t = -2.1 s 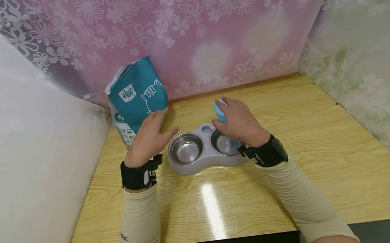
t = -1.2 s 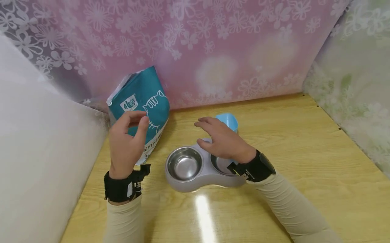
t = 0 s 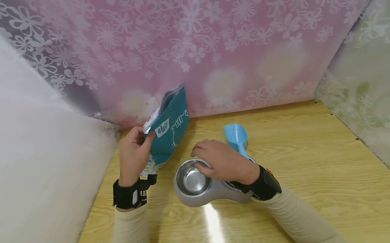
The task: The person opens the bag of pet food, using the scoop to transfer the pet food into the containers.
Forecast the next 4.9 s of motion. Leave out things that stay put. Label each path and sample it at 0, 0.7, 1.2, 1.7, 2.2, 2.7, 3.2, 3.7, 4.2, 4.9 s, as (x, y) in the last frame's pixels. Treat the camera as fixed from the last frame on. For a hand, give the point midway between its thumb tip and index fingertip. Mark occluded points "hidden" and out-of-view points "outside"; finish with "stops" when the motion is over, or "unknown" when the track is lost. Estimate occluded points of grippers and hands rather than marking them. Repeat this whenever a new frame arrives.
teal and white pet food bag: (166, 130) (172, 133) (173, 135) (174, 135) (174, 135) stops
left hand: (156, 132) (181, 154) (190, 150) (190, 150) (191, 147) (189, 146) (189, 147) (194, 154) (198, 143) (199, 142)
right hand: (196, 161) (194, 149) (194, 150) (195, 151) (195, 152) (196, 152) (200, 154) (196, 162) (195, 166) (193, 166)

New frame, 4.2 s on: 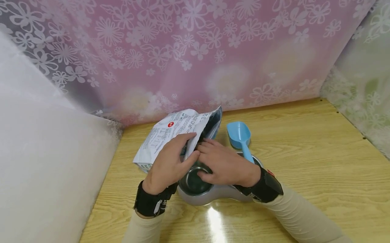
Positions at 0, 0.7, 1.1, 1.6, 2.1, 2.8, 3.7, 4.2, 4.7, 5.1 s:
left hand: (200, 142) (201, 140) (203, 142) (194, 155) (180, 150) (182, 153) stops
right hand: (197, 165) (195, 165) (197, 167) (202, 171) (198, 170) (200, 170) (203, 171) stops

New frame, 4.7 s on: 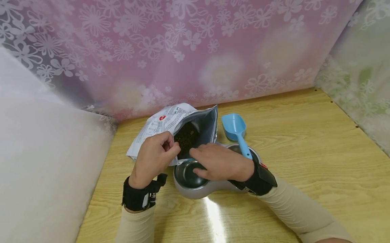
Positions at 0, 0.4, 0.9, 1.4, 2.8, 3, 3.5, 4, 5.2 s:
left hand: (176, 148) (176, 148) (177, 148) (177, 148) (178, 148) (178, 148) (178, 147) (179, 147) (191, 140)
right hand: (198, 166) (198, 166) (197, 166) (196, 165) (207, 140) (196, 157) (200, 163) (201, 163) (190, 151)

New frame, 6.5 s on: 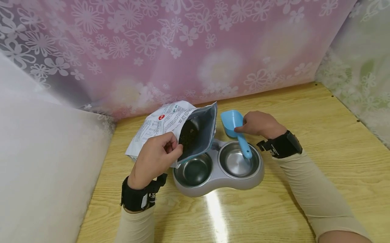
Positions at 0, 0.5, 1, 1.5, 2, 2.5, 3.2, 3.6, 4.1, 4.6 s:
blue plastic scoop: (235, 127) (233, 128) (232, 123) (225, 97) (230, 76) (233, 63) (224, 68) (212, 89) (244, 60) hidden
right hand: (244, 132) (243, 139) (242, 132) (238, 112) (242, 96) (243, 92) (238, 98) (232, 111) (251, 100) (257, 121)

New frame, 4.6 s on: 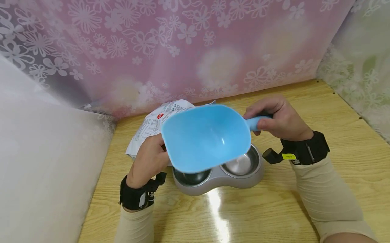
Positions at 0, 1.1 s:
blue plastic scoop: (212, 136) (204, 123)
right hand: (256, 120) (226, 121)

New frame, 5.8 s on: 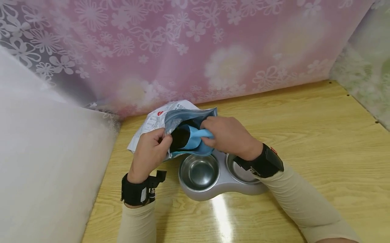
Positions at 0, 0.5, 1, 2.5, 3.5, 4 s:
teal and white pet food bag: (173, 129) (172, 129) (171, 129) (162, 131) stops
blue plastic scoop: (190, 137) (190, 134) (193, 132) (201, 128) (208, 133) (218, 142)
right hand: (206, 137) (207, 133) (214, 130) (236, 124) (249, 123) (263, 131)

